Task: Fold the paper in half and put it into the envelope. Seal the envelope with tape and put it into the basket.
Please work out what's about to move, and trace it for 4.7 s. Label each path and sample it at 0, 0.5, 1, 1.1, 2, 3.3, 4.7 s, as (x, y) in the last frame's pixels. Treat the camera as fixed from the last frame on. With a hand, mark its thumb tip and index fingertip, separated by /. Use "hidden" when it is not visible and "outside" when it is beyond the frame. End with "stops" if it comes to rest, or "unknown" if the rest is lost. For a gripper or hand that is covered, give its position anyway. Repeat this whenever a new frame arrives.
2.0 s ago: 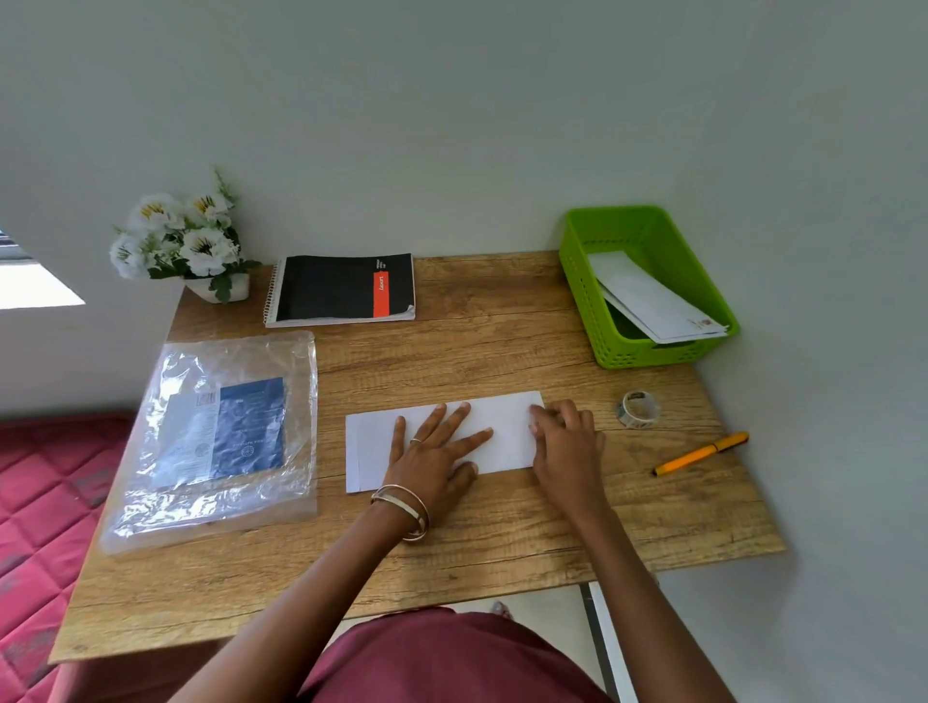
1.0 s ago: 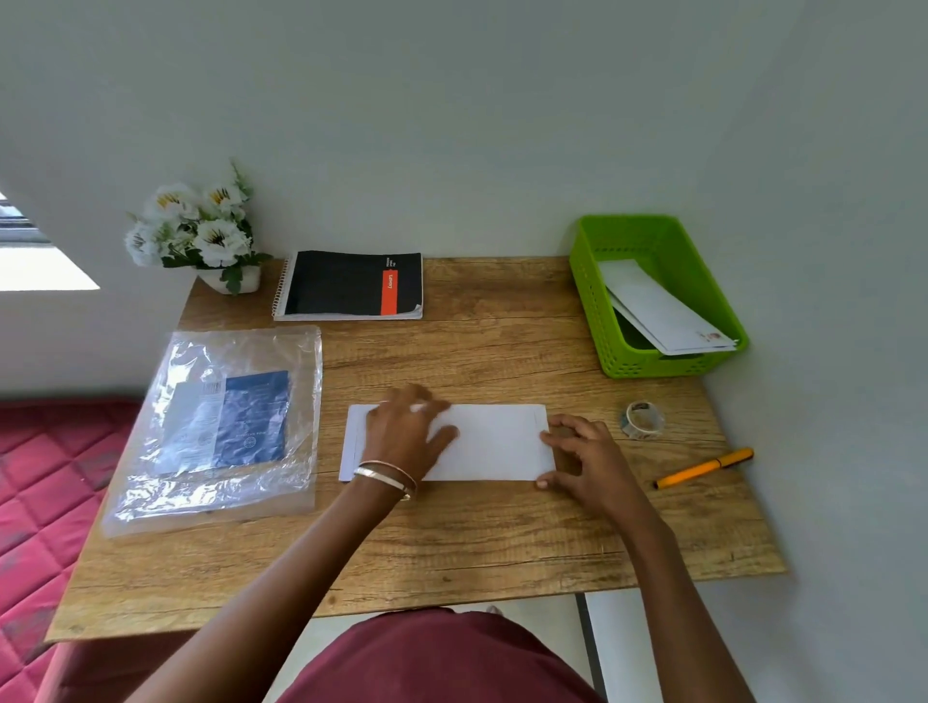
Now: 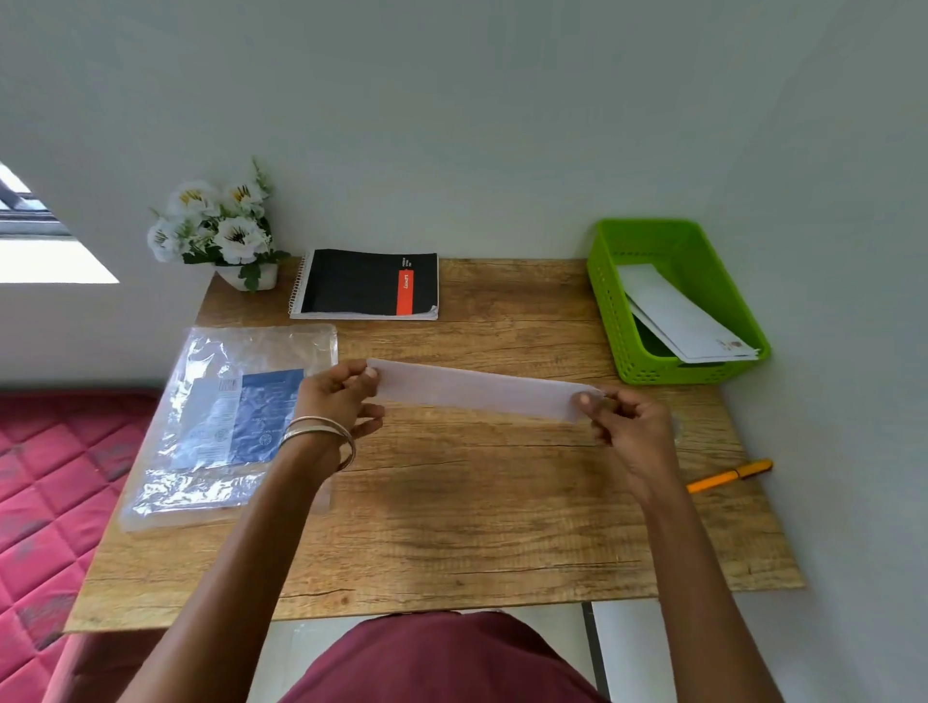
white envelope: (483, 391) (467, 418) stops
small tape roll: (670, 426) (670, 426) (670, 426) (664, 428) (641, 416) (591, 422) (646, 428)
left hand: (376, 374)/(380, 368) (378, 431)/(377, 411) (466, 425)/(468, 409) (497, 429)/(501, 414) (617, 427)/(610, 397) (562, 404)/(565, 406) (547, 418)/(546, 416)
right hand: (580, 400)/(584, 388) (561, 433)/(556, 426) (669, 445)/(662, 420) (688, 458)/(674, 427) (636, 440)/(635, 422) (624, 389)/(578, 412) (638, 435)/(639, 438)

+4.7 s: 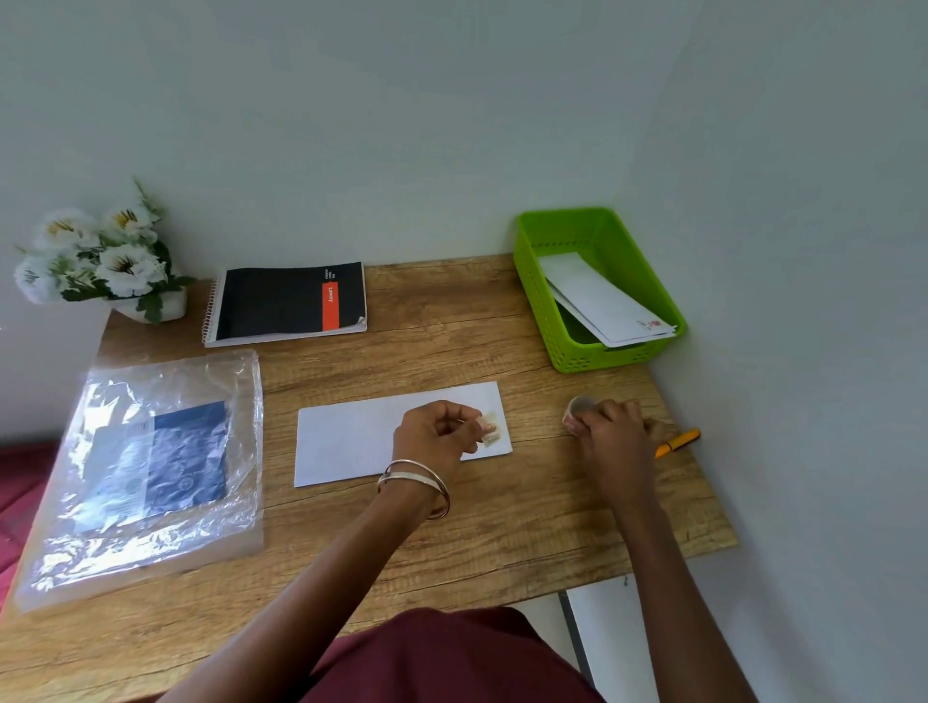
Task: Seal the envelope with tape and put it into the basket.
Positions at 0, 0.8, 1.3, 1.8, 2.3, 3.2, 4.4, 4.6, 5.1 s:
left hand: (480, 420)/(479, 418) (471, 399)/(471, 391) (474, 406)/(470, 391) (478, 400)/(468, 383) (481, 403)/(463, 386) (479, 403)/(454, 375) (410, 391)/(407, 384) (355, 430)/(318, 410) (349, 438)/(303, 418)
right hand: (574, 423)/(577, 425) (497, 406)/(509, 401) (489, 390)/(504, 377) (492, 389)/(502, 356) (491, 385)/(521, 352) (488, 390)/(531, 339) (500, 402)/(529, 360) (494, 407)/(516, 386) (489, 383)/(489, 396)

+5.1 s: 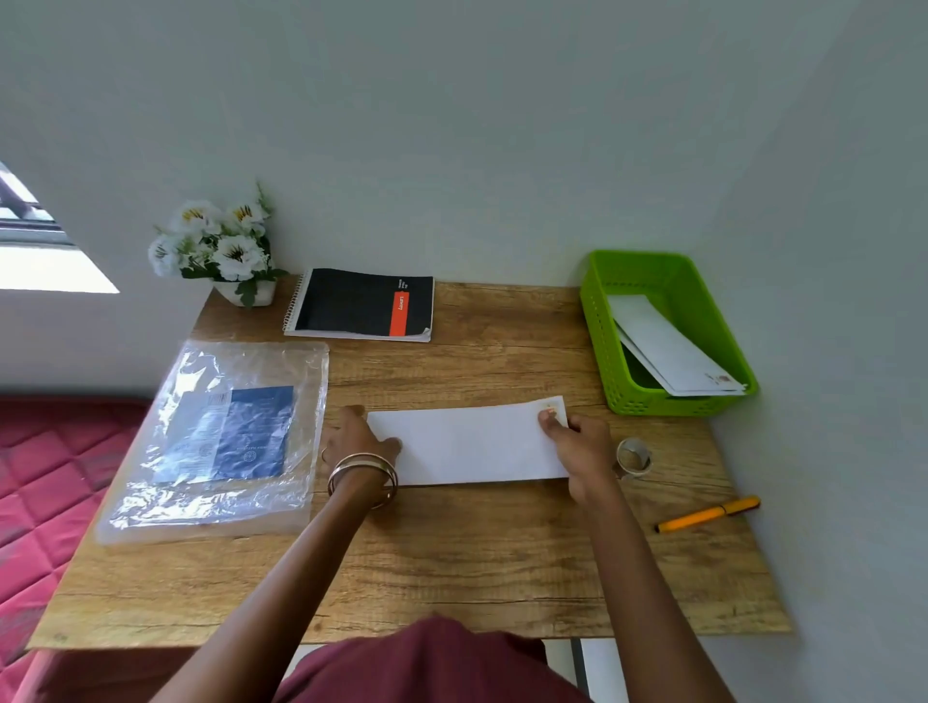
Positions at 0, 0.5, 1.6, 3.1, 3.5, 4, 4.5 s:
white envelope: (461, 442) (501, 416) (714, 348) (676, 343) stops
small tape roll: (632, 458) (632, 458) (632, 458) (633, 458) (630, 464) (669, 469) (668, 466)
orange pen: (708, 515) (708, 515) (708, 515) (702, 508) (689, 483) (711, 476) (709, 473)
left hand: (400, 442)/(360, 415) (409, 392)/(409, 402) (618, 312)/(618, 310) (635, 490)/(635, 427) (645, 490)/(627, 444) (682, 490)/(658, 449) (684, 498)/(647, 435)
right hand: (542, 411)/(541, 424) (594, 389)/(583, 397) (763, 373)/(761, 373) (673, 498)/(725, 497) (695, 515)/(697, 507) (720, 499)/(713, 503) (715, 501)/(713, 511)

